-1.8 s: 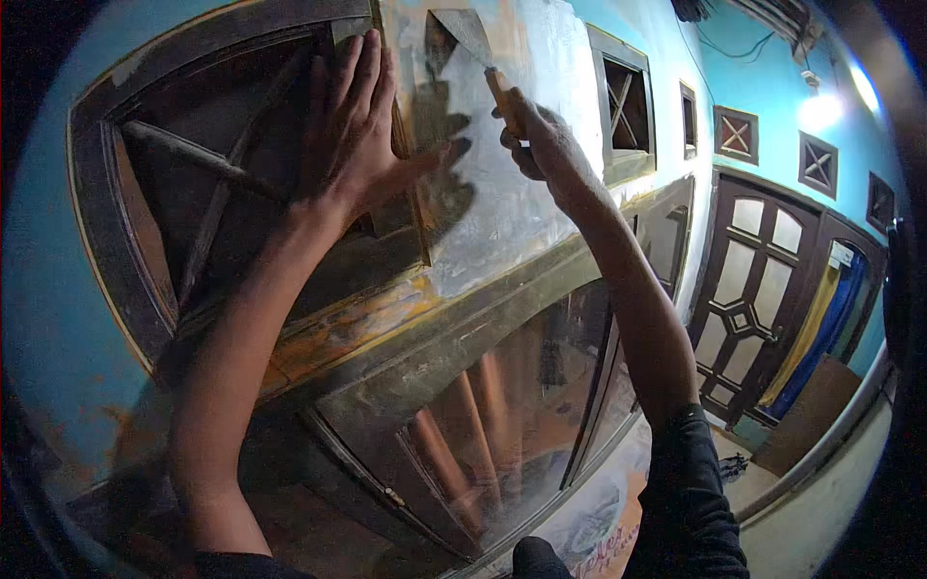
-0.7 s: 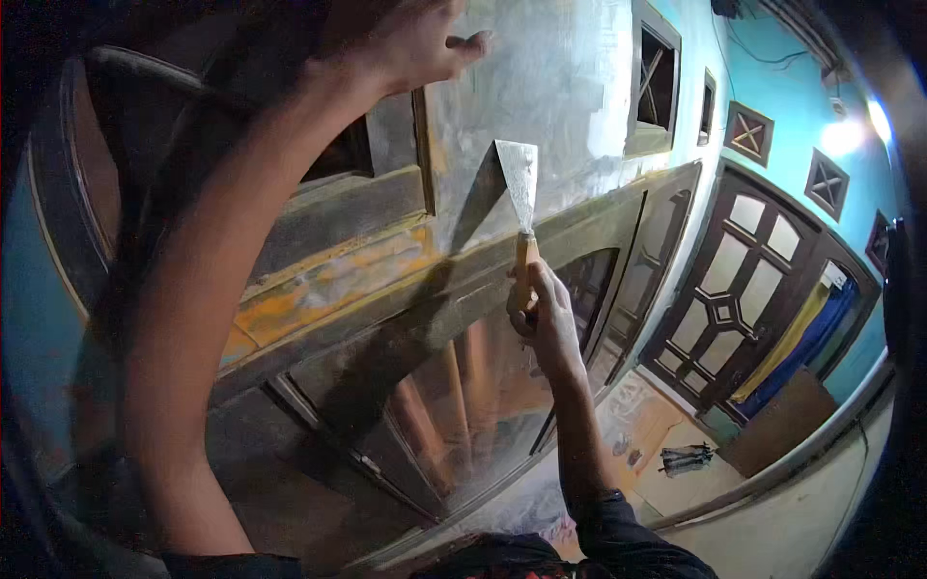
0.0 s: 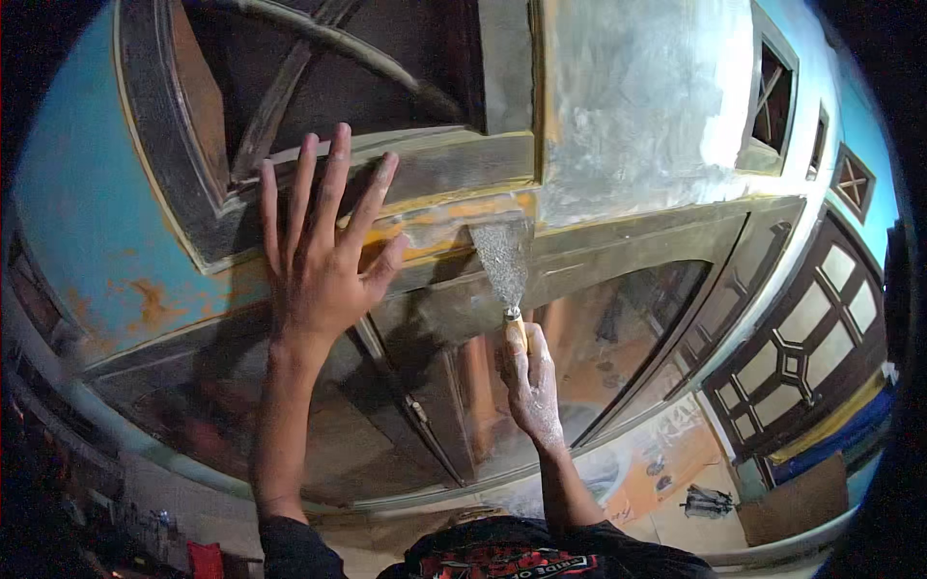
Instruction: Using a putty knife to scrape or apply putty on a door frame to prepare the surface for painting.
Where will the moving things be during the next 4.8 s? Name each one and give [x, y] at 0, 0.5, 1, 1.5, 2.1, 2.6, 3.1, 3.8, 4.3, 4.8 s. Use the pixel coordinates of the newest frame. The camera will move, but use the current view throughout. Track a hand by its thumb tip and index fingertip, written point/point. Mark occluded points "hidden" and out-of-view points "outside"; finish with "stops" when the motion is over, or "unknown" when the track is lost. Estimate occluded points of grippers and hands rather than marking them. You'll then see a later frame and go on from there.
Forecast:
putty knife with yellow handle: [511, 297] [493, 284] [490, 303] [495, 279] [468, 294] [490, 304] [481, 288] [473, 296] [487, 263] [538, 283]
left hand: [399, 231]/[392, 156] [424, 254]/[383, 153] [424, 259]/[385, 154] [424, 255]/[384, 153] [412, 264]/[384, 154] [417, 276]/[391, 153] [420, 284]/[391, 156] [426, 282]/[396, 156] unknown
right hand: [515, 338]/[508, 339] [492, 320]/[486, 335] [483, 341]/[483, 334] [492, 323]/[487, 325] [465, 335]/[467, 332] [491, 342]/[488, 339] [480, 332]/[476, 333] [475, 332]/[472, 348] [490, 304]/[483, 317] [540, 313]/[520, 323]

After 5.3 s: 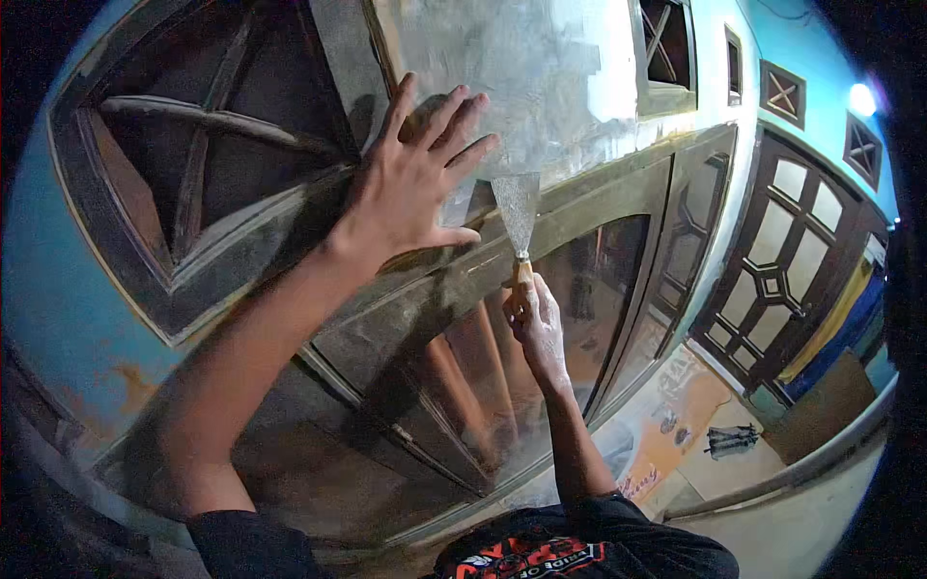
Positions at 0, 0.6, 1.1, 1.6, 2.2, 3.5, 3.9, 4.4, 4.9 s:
putty knife with yellow handle: [521, 246] [511, 236] [517, 253] [513, 249] [532, 260] [543, 247] [543, 249] [530, 241] [547, 218]
left hand: [477, 237]/[496, 139] [473, 235]/[495, 140] [470, 235]/[481, 123] [474, 239]/[473, 132] [477, 233]/[479, 129] [476, 239]/[484, 139] [473, 237]/[483, 143] [468, 234]/[481, 143] [473, 227]/[488, 138]
right hand: [527, 277]/[510, 290] [509, 278]/[498, 264] [525, 274]/[513, 296] [520, 281]/[506, 298] [541, 285]/[524, 299] [554, 268]/[540, 291] [551, 272]/[537, 293] [540, 267]/[526, 283] [557, 247]/[541, 265]

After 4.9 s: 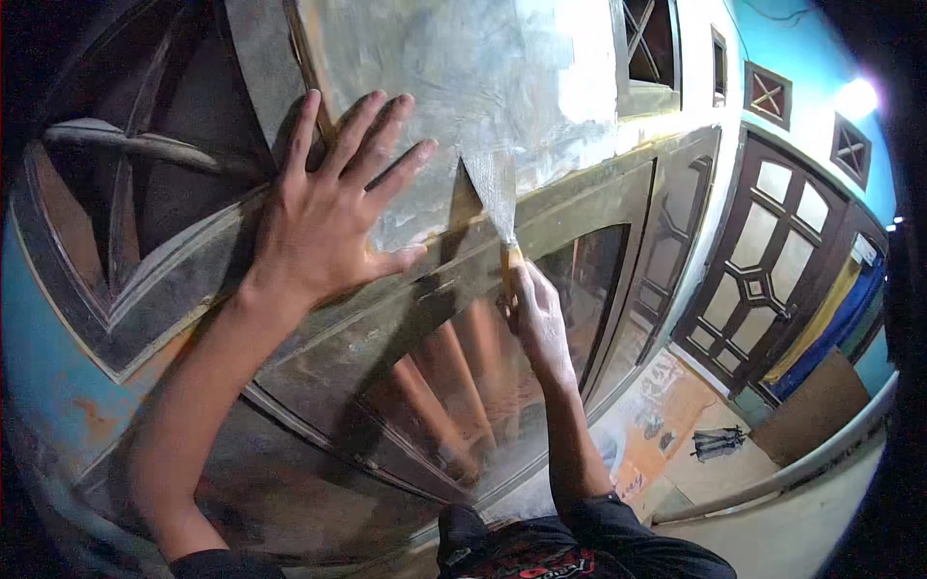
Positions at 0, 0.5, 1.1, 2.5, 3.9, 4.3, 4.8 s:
putty knife with yellow handle: [505, 232] [498, 229] [472, 282] [486, 264] [535, 251] [526, 264] [517, 251]
left hand: [417, 248]/[430, 143] [406, 246]/[421, 147] [406, 266]/[418, 152] [387, 250]/[417, 143] [401, 245]/[423, 142] [398, 248]/[419, 145] [390, 247]/[411, 144]
right hand: [517, 264]/[501, 284] [508, 261]/[495, 289] [485, 308]/[470, 322] [498, 292]/[483, 311] [546, 281]/[528, 300] [534, 294]/[518, 320] [520, 285]/[494, 304]

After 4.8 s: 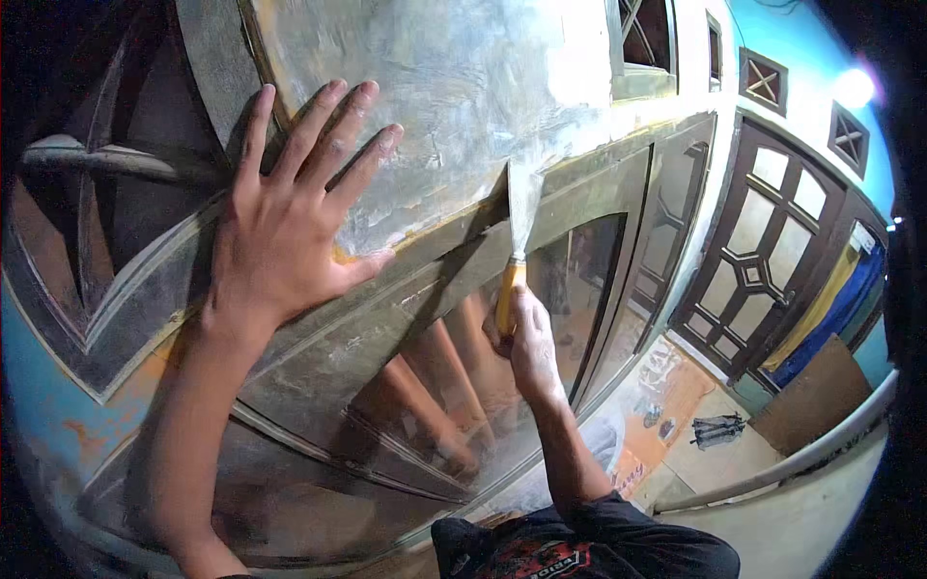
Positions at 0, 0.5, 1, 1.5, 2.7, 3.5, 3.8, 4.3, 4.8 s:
putty knife with yellow handle: [519, 246] [509, 247] [535, 217] [503, 259] [472, 271] [466, 263] [472, 244] [475, 244] [482, 260]
right hand: [522, 284]/[493, 304] [515, 274]/[488, 292] [526, 257]/[497, 276] [507, 283]/[473, 301] [476, 304]/[467, 322] [469, 302]/[455, 311] [476, 288]/[459, 303] [483, 272]/[468, 293] [487, 285]/[471, 297]

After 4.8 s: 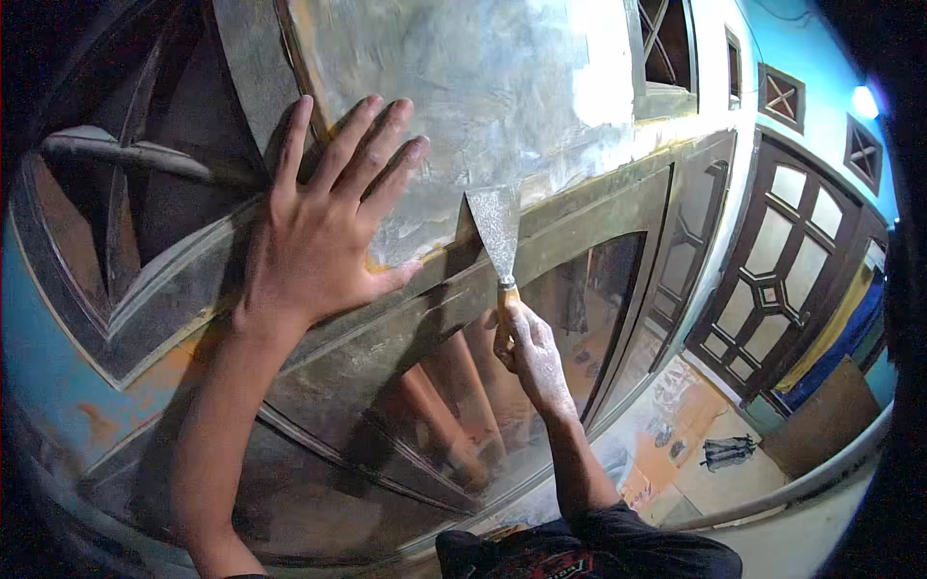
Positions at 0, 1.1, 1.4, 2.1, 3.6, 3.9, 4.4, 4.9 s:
putty knife with yellow handle: [504, 271] [577, 230] [584, 216] [577, 206] [598, 196] [600, 197] [614, 179] [587, 208]
right hand: [508, 296]/[492, 307] [582, 265]/[559, 287] [576, 253]/[553, 259] [575, 226]/[547, 235] [602, 205]/[576, 214] [602, 207]/[577, 217] [608, 199]/[583, 208] [589, 223]/[559, 233]

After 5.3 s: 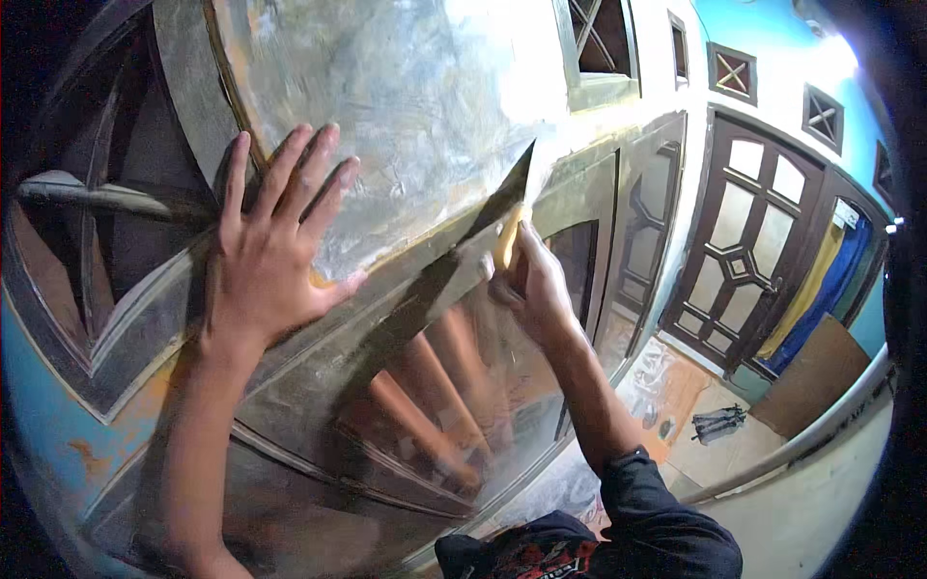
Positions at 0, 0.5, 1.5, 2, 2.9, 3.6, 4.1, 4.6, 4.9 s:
putty knife with yellow handle: [526, 203] [551, 180] [572, 170] [592, 163] [626, 137] [647, 161] [482, 310] [433, 259] [438, 274]
left hand: [346, 269]/[352, 158] [348, 265]/[355, 152] [354, 266]/[362, 156] [351, 269]/[357, 157] [352, 271]/[358, 164] [359, 274]/[361, 167] [359, 275]/[342, 155] [348, 133]/[350, 46] [343, 64]/outside
right hand: [525, 217]/[499, 227] [548, 198]/[521, 204] [573, 180]/[558, 201] [596, 170]/[579, 186] [634, 136]/[622, 146] [642, 170]/[625, 184] [490, 340]/[470, 348] [439, 296]/[427, 309] [444, 304]/[436, 319]

